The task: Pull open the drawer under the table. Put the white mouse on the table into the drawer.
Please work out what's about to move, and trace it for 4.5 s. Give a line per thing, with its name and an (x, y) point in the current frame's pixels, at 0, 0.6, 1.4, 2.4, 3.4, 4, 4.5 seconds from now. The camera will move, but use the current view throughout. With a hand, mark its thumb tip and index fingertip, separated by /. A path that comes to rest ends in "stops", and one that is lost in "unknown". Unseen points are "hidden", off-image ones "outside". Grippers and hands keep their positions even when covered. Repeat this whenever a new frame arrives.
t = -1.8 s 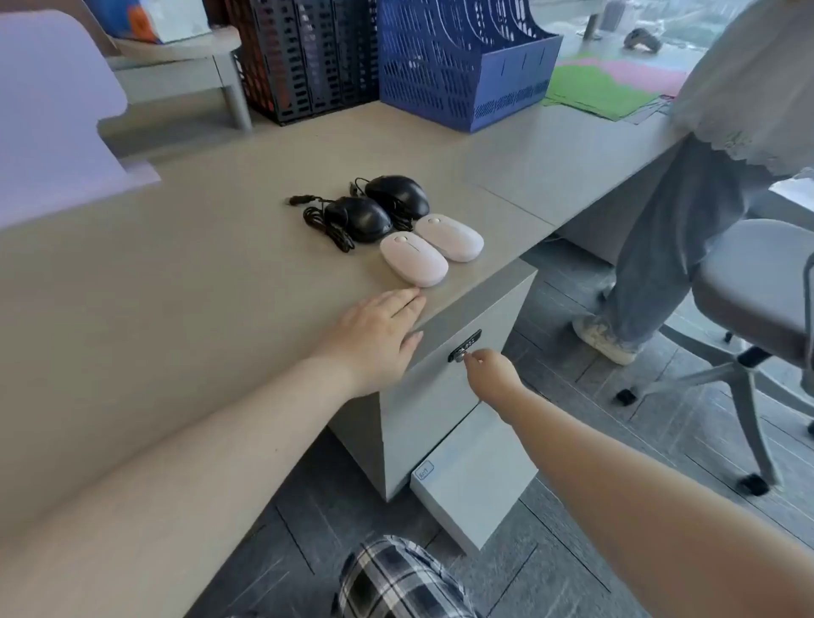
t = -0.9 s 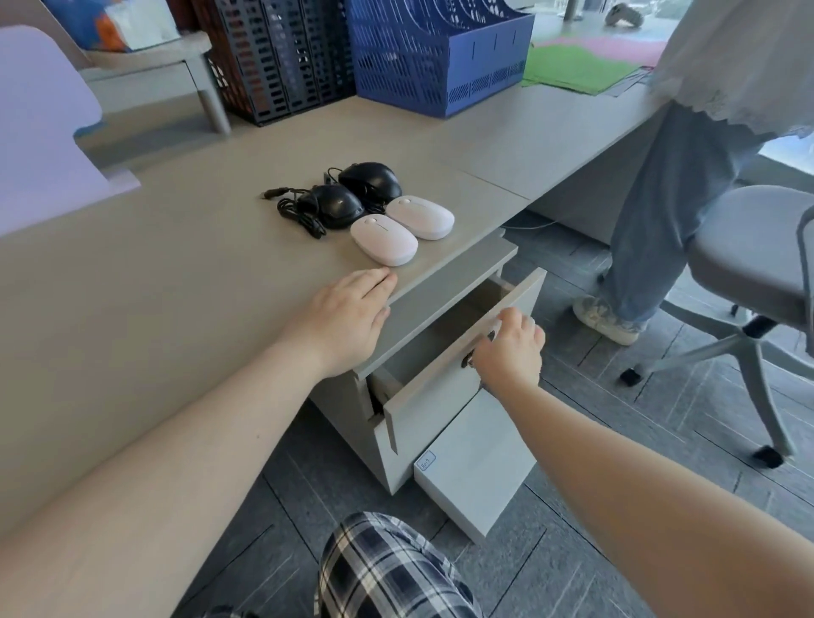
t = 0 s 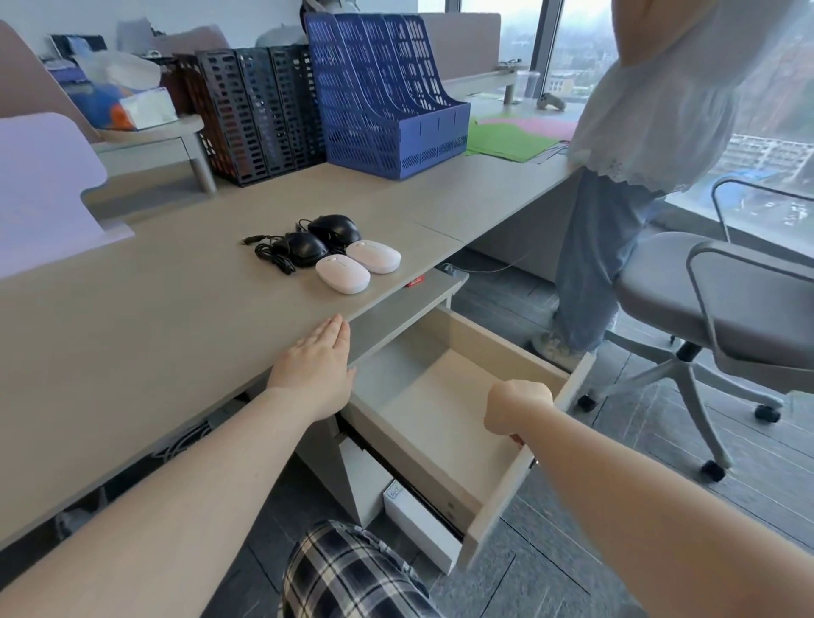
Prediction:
light wooden drawer with lock: (464, 420) (485, 448) stops
white wireless mouse: (342, 274) (342, 274) (343, 271) (424, 353) (427, 407) (414, 404) (414, 404)
white wireless mouse: (374, 256) (374, 256) (371, 253) (454, 333) (438, 387) stops
left hand: (355, 356)/(343, 311) (360, 332)/(351, 300) (365, 277)/(329, 267) (453, 366)/(396, 319) (431, 412)/(404, 392) (421, 342)/(413, 345) (336, 260)/(296, 231)
right hand: (508, 412)/(508, 427) (482, 385)/(483, 392) (365, 258)/(387, 231) (451, 341)/(466, 318) (438, 399)/(452, 375) (442, 338)/(442, 346) (357, 247)/(363, 233)

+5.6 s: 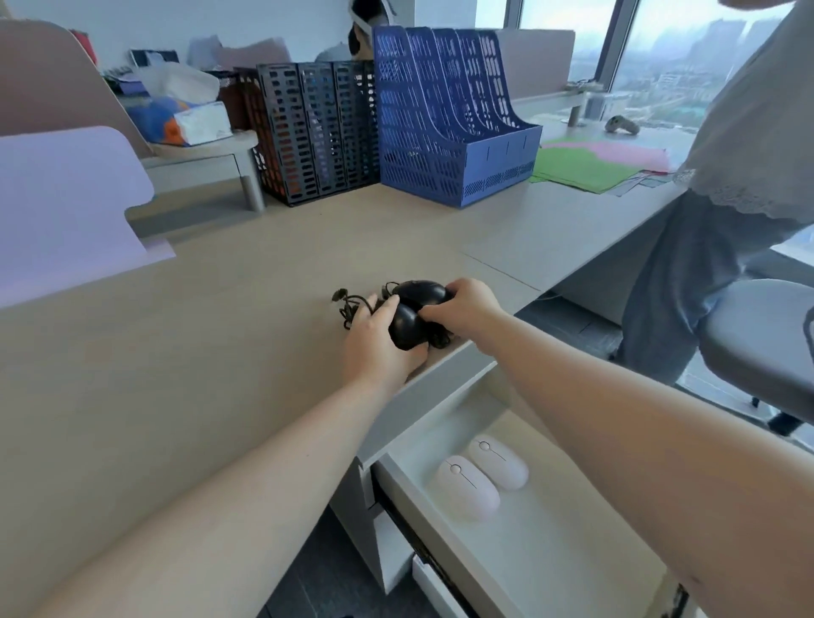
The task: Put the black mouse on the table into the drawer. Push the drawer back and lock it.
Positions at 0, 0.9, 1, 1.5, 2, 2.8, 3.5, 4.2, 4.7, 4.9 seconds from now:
light wooden drawer with lock: (541, 529) (541, 529) (541, 529) (541, 529) (541, 529) (541, 529) (576, 571) (508, 488) (470, 449) (457, 442)
black wired mouse: (404, 325) (570, 506) (576, 518) (555, 547) (546, 575) (564, 604) (558, 601) (558, 601) (558, 601) hidden
black wired mouse: (425, 298) (587, 464) (593, 479) (581, 520) (572, 526) (574, 532) (604, 562) (604, 562) (604, 562) hidden
left hand: (424, 337)/(398, 293) (591, 521)/(552, 452) (597, 535)/(558, 465) (573, 573)/(541, 506) (538, 573)/(527, 544) (534, 598)/(527, 563) (555, 460)/(537, 444) (459, 355)/(430, 318) (448, 339)/(441, 310) (448, 339)/(441, 309)
right hand: (425, 313)/(436, 314) (580, 468)/(588, 464) (584, 482)/(592, 481) (580, 527)/(591, 503) (578, 556)/(586, 515) (570, 534)/(583, 517) (688, 525)/(727, 479) (601, 444)/(588, 454) (516, 426)/(501, 440) (501, 411)/(480, 422)

